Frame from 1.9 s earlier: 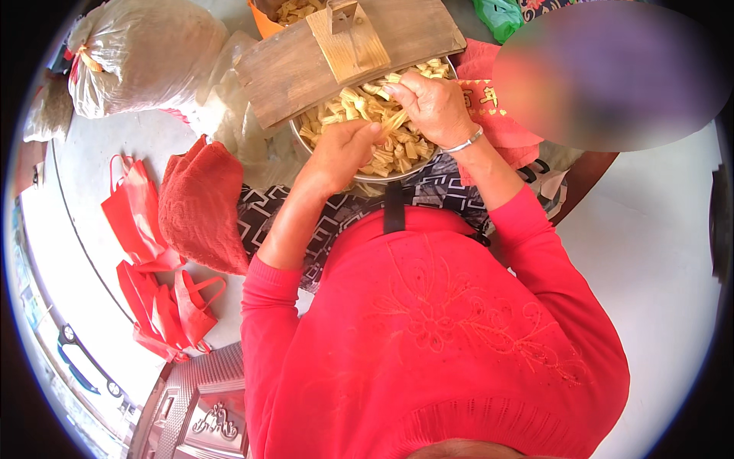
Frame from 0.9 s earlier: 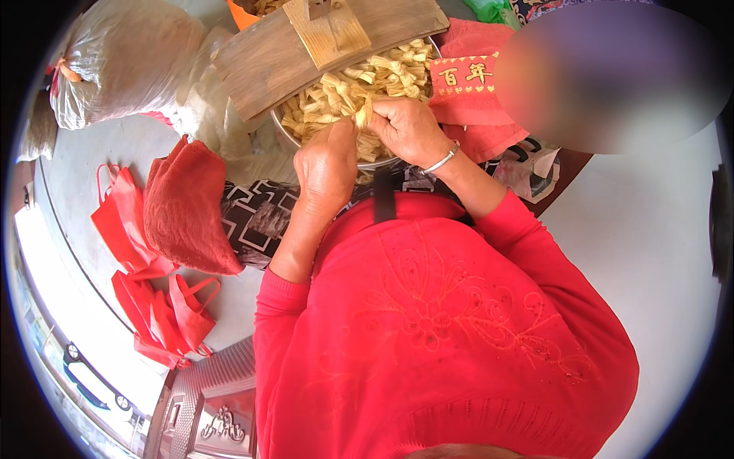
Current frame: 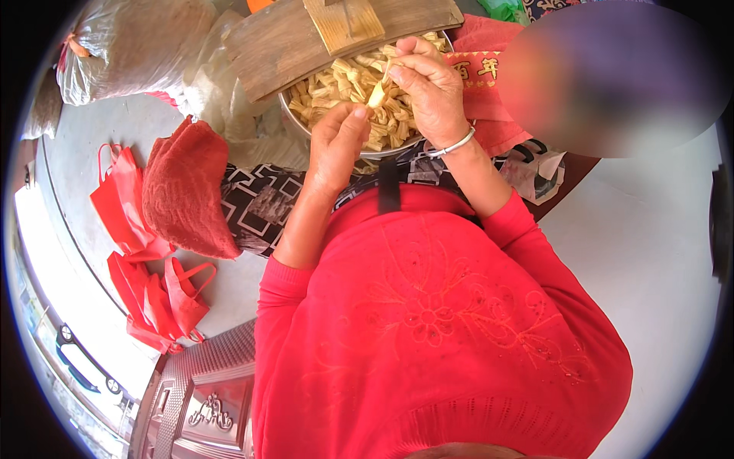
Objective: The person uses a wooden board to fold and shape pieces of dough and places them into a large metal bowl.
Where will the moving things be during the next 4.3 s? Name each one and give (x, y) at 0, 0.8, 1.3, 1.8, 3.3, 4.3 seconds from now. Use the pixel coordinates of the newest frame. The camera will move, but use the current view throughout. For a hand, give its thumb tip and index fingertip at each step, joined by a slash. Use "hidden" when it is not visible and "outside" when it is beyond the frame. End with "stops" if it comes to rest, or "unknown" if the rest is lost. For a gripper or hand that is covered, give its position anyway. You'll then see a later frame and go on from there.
long yellow dough strip: (377, 94) (368, 76) (351, 19) (310, 39) (379, 108) (344, 126)
left hand: (360, 111)/(369, 124) (351, 81)/(349, 85) (328, 22)/(332, 22) (315, 40)/(312, 43) (365, 119)/(366, 98) (335, 135)/(336, 137)
right hand: (393, 70)/(386, 65) (384, 64)/(378, 65) (371, 11)/(370, 12) (386, 30)/(386, 29) (371, 105)/(369, 123) (427, 51)/(416, 41)

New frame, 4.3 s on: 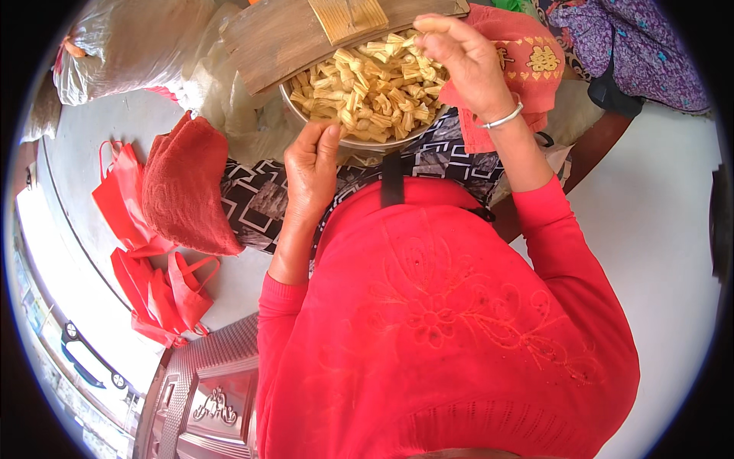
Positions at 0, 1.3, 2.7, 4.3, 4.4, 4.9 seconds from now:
long yellow dough strip: (345, 119) (371, 61) (302, 37) (383, 91) stops
left hand: (336, 128)/(337, 131) (358, 72)/(357, 72) (303, 38)/(302, 39) (368, 112)/(367, 108) (367, 111)/(367, 93) (384, 108)/(377, 82)
right hand: (429, 39)/(417, 30) (379, 50)/(371, 55) (387, 23)/(387, 18) (381, 90)/(392, 93) (376, 94)/(382, 101) (378, 99)/(371, 95)

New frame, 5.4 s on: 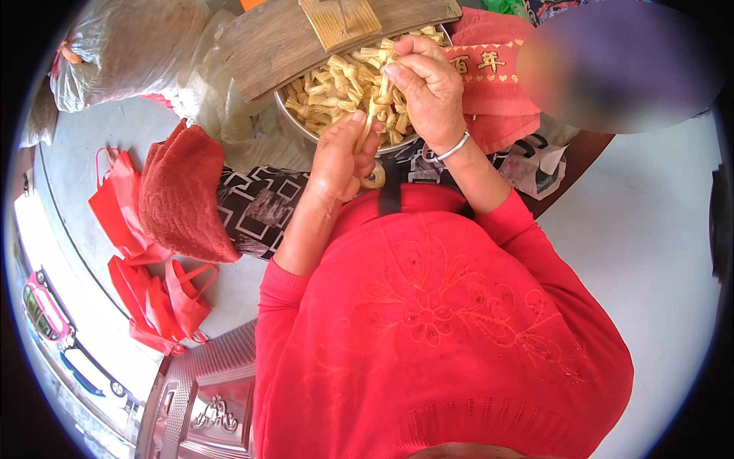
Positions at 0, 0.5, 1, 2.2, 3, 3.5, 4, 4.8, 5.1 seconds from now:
long yellow dough strip: (377, 102) (363, 97) (373, 109) (360, 75) (342, 23) (333, 18) (363, 137) (368, 88) (363, 98)
left hand: (358, 112)/(372, 122) (347, 118)/(342, 114) (366, 123)/(362, 126) (337, 79)/(338, 91) (317, 24)/(320, 26) (315, 13)/(317, 18) (359, 78)/(364, 84) (375, 108)/(379, 95) (369, 119)/(374, 116)
right hand: (382, 75)/(382, 74) (392, 86)/(391, 66) (382, 108)/(369, 93) (378, 55)/(360, 56) (368, 10)/(360, 7) (371, 12)/(369, 10) (352, 68)/(362, 64) (365, 92)/(353, 72) (369, 98)/(365, 88)

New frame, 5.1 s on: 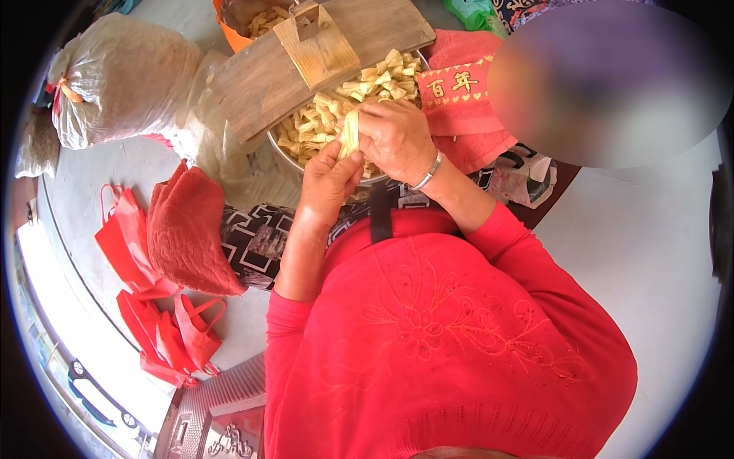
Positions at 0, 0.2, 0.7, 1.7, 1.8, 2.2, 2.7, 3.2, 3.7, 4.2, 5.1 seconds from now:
long yellow dough strip: (350, 132) (357, 132) (357, 147) (355, 144) (360, 147) (370, 144) (356, 139) (331, 81) (326, 52) (290, 73) (360, 150)
left hand: (357, 151)/(361, 147) (345, 152)/(344, 146) (360, 162)/(350, 129) (343, 153)/(338, 146) (344, 158)/(339, 154) (355, 152)/(356, 160) (346, 132)/(350, 147) (315, 87)/(317, 84) (310, 59)/(311, 57) (296, 74)/(298, 68) (359, 163)/(368, 157)
right hand: (355, 132)/(350, 122) (357, 135)/(370, 137) (354, 148)/(346, 153) (363, 142)/(375, 148) (369, 149)/(387, 156) (369, 158)/(369, 143) (363, 128)/(359, 131) (348, 66)/(343, 70) (343, 41)/(342, 42) (361, 73)/(346, 57) (367, 131)/(359, 103)

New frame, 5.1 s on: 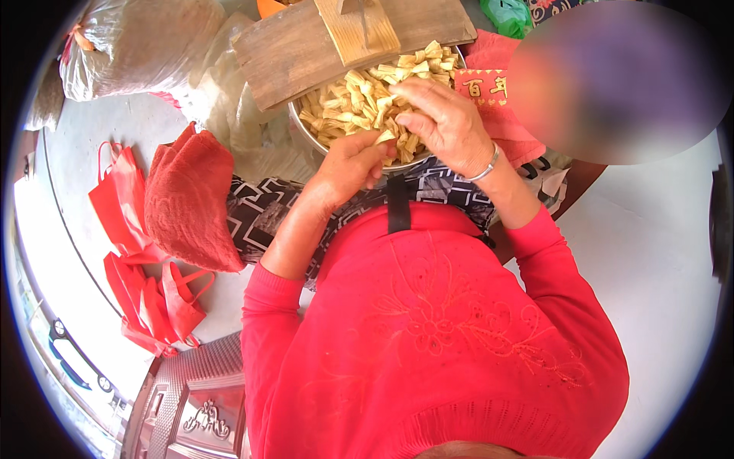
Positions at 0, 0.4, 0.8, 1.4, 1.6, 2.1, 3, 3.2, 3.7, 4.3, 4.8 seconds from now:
long yellow dough strip: (385, 137) (391, 143) (390, 189) (388, 108) (388, 116) (391, 131) (361, 131) (372, 124) (394, 138) (385, 87) (363, 31)
left hand: (383, 150)/(392, 145) (413, 163)/(419, 172) (372, 109)/(378, 127) (397, 127)/(403, 129) (387, 134)/(384, 131) (390, 148)/(386, 120) (349, 152)/(347, 141) (353, 140)/(355, 127) (375, 144)/(377, 149) (361, 91)/(368, 97) (338, 29)/(341, 35)
right hand: (401, 119)/(396, 89) (388, 135)/(415, 138) (395, 190)/(378, 193) (391, 104)/(395, 101) (389, 116)/(399, 118) (392, 130)/(377, 129) (404, 108)/(405, 69) (400, 111)/(394, 79) (411, 138)/(404, 135) (409, 73)/(401, 75) (384, 23)/(380, 23)

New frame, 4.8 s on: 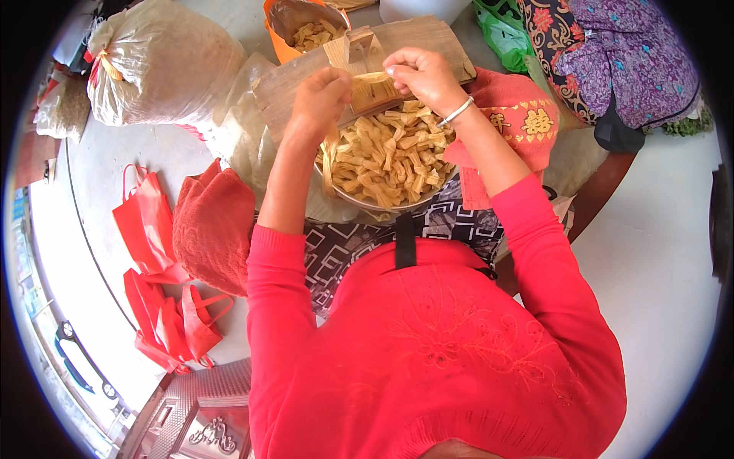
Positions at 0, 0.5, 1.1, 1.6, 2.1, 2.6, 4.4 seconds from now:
long yellow dough strip: (368, 78) (341, 118) (408, 177) (424, 181) (423, 168) (423, 190) (414, 169)
left hand: (346, 77)/(349, 83) (346, 102)/(342, 106) (395, 177)/(391, 179) (395, 178)/(415, 176) (430, 194)/(431, 177) (408, 201)/(417, 187) (399, 171)/(395, 172)
right hand: (387, 69)/(383, 69) (399, 98)/(400, 94) (411, 174)/(422, 180) (406, 183)/(393, 169) (424, 167)/(418, 157) (418, 192)/(406, 199) (427, 161)/(420, 160)

